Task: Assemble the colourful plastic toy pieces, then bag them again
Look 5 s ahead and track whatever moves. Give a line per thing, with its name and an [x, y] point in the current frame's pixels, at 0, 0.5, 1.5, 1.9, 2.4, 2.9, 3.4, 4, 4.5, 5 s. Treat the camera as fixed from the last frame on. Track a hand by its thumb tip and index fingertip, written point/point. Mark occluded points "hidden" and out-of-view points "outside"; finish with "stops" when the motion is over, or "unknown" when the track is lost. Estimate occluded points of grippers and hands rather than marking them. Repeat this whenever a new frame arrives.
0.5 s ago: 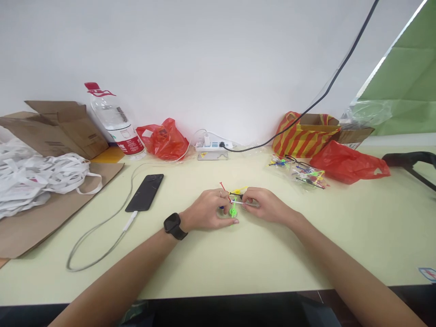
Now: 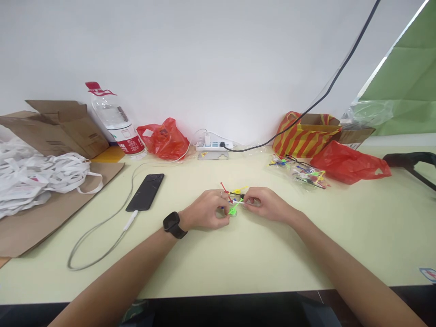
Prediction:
green plastic spinner arrow: [233, 212] [229, 211] [231, 213] [230, 211] [232, 212] [235, 214] [236, 215] [238, 216] [242, 219] [244, 221]
left hand: [226, 216]/[227, 219] [221, 212]/[221, 212] [226, 219]/[223, 221] [226, 217]/[231, 217] [224, 209]/[230, 211] [229, 208]/[226, 206] [232, 210]/[229, 209] [237, 212]/[243, 200] [241, 213]/[244, 205] [243, 218]/[250, 205]
right hand: [247, 206]/[247, 207] [249, 207]/[247, 206] [248, 206]/[246, 206] [248, 207]/[245, 208] [247, 207]/[245, 207] [246, 206]/[244, 208] [246, 206]/[244, 208] [248, 206]/[245, 209] [250, 206]/[247, 210] [256, 207]/[250, 211]

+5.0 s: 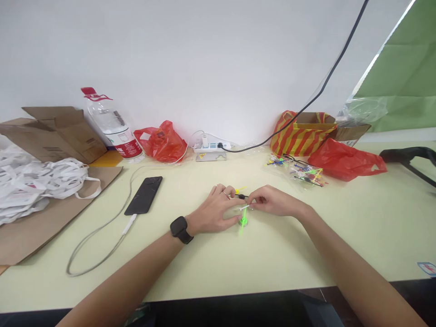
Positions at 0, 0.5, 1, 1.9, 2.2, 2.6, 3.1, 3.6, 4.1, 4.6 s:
green plastic spinner arrow: [243, 221] [243, 221] [233, 201] [233, 210] stops
white plastic spinner arrow: [248, 206] [243, 205] [240, 201] [239, 205] stops
small clear plastic bag: hidden hidden hidden hidden hidden hidden [252, 157] [238, 158] [233, 143] [227, 158]
left hand: [242, 218]/[248, 205] [235, 213]/[235, 187] [239, 213]/[240, 193] [222, 186]/[223, 178] [222, 186]/[221, 177] [219, 186]/[221, 180] [216, 182]/[220, 180] [219, 182]/[211, 167] [235, 149]/[234, 144] [221, 145]/[219, 154]
right hand: [255, 207]/[249, 211] [245, 229]/[235, 193] [236, 206]/[232, 192] [243, 169]/[242, 167] [239, 168]/[242, 164] [240, 169]/[242, 162] [242, 168]/[242, 168] [244, 159]/[241, 161] [235, 134]/[231, 122] [238, 162]/[227, 145]

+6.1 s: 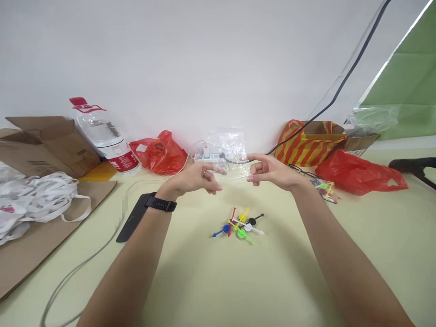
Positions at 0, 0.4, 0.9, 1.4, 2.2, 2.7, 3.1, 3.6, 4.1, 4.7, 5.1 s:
small clear plastic bag: [228, 154] [229, 178] [230, 160] [232, 157] [226, 179] [232, 189] [233, 195] [231, 187] [222, 176] [232, 166] [229, 168]
left hand: [223, 189]/[226, 175] [229, 162]/[233, 164] [222, 157]/[219, 163] [230, 158]/[228, 167] [222, 179]/[252, 176] [224, 209]/[247, 190] [239, 215]/[258, 203] [233, 208]/[254, 191] [215, 186]/[232, 178] [213, 165]/[216, 172] [214, 159]/[218, 167]
right hand: [251, 183]/[242, 163] [250, 207]/[235, 193] [252, 173]/[248, 165] [237, 176]/[229, 174] [243, 175]/[239, 177] [249, 189]/[229, 195] [242, 210]/[223, 215] [255, 189]/[233, 194] [244, 180]/[243, 182] [251, 159]/[253, 164] [248, 166]/[243, 165]

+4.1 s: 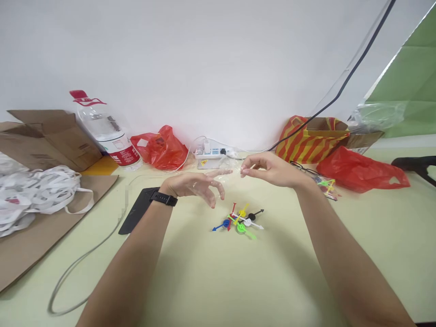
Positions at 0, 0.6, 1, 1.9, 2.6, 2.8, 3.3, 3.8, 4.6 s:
red plastic spinner arrow: [231, 217] [231, 217] [231, 217] [231, 217] [231, 217] [231, 217] [229, 214] [238, 206] [247, 164]
small clear plastic bag: [221, 171] [232, 161] [229, 164] [228, 164] [236, 168] [224, 167] [218, 165] [226, 175] [228, 178]
left hand: [214, 181]/[232, 174] [213, 160]/[216, 167] [214, 155]/[218, 162] [218, 150]/[220, 161] [228, 185]/[233, 150] [216, 182]/[213, 153] [219, 181]/[211, 165] [223, 187]/[218, 169] [224, 190]/[223, 170]
right hand: [243, 175]/[243, 177] [251, 154]/[253, 160] [248, 162]/[243, 161] [249, 166]/[226, 153] [246, 146]/[230, 164] [249, 151]/[244, 154] [235, 213]/[233, 211] [251, 203]/[246, 202] [260, 165]/[256, 164]

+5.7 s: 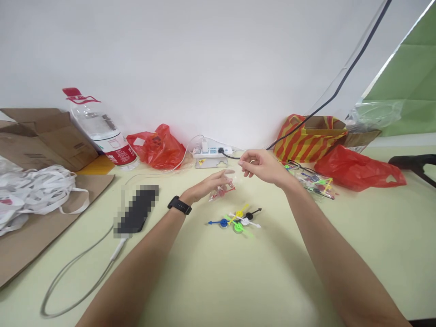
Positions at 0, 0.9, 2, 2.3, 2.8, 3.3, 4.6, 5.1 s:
red plastic spinner arrow: [221, 192] [216, 189] [210, 185] [212, 184] [217, 183] [218, 187] [229, 201] [235, 185]
yellow plastic spinner arrow: [239, 213] [239, 214] [241, 179] [242, 176] [258, 158] [256, 146] [247, 169] [252, 160]
small clear plastic bag: [225, 183] [222, 182] [221, 181] [221, 180] [229, 178] [229, 171] [230, 185] [231, 176]
left hand: [232, 179]/[235, 171] [225, 174]/[224, 170] [218, 170]/[221, 171] [215, 168]/[215, 168] [220, 169]/[220, 170] [219, 153]/[216, 157] [228, 181]/[224, 178] [222, 170]/[220, 174]
right hand: [237, 165]/[241, 167] [240, 214]/[238, 212] [231, 192]/[237, 192] [231, 189]/[234, 190] [248, 161]/[253, 169] [251, 150]/[254, 157] [240, 176]/[242, 180] [236, 163]/[241, 168]

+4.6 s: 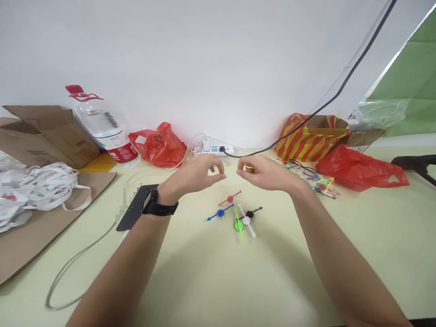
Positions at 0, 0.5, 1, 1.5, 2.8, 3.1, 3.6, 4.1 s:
red plastic spinner arrow: [230, 199] [237, 183] [232, 192] [233, 193] [229, 193] [226, 189] [229, 188] [233, 193]
yellow plastic spinner arrow: [249, 167] [254, 158] [265, 153] [252, 162] [239, 182] [238, 183] [242, 184] [246, 184]
white plastic spinner arrow: [247, 221] [247, 221] [247, 221] [247, 221] [247, 221] [246, 220] [238, 190] [244, 161]
small clear plastic bag: [231, 183] [232, 174] [235, 178] [236, 179] [233, 179] [231, 178] [231, 178] [236, 180]
left hand: [229, 179]/[226, 176] [223, 168]/[222, 172] [227, 173]/[226, 175] [234, 176]/[231, 176] [226, 170]/[226, 174] [221, 172]/[224, 174] [225, 171]/[225, 175] [228, 174]/[230, 178]
right hand: [241, 175]/[243, 178] [238, 161]/[243, 166] [271, 125]/[259, 153] [241, 140]/[255, 164] [247, 181]/[250, 186] [242, 212]/[243, 210] [244, 184]/[243, 185] [249, 153]/[248, 157]

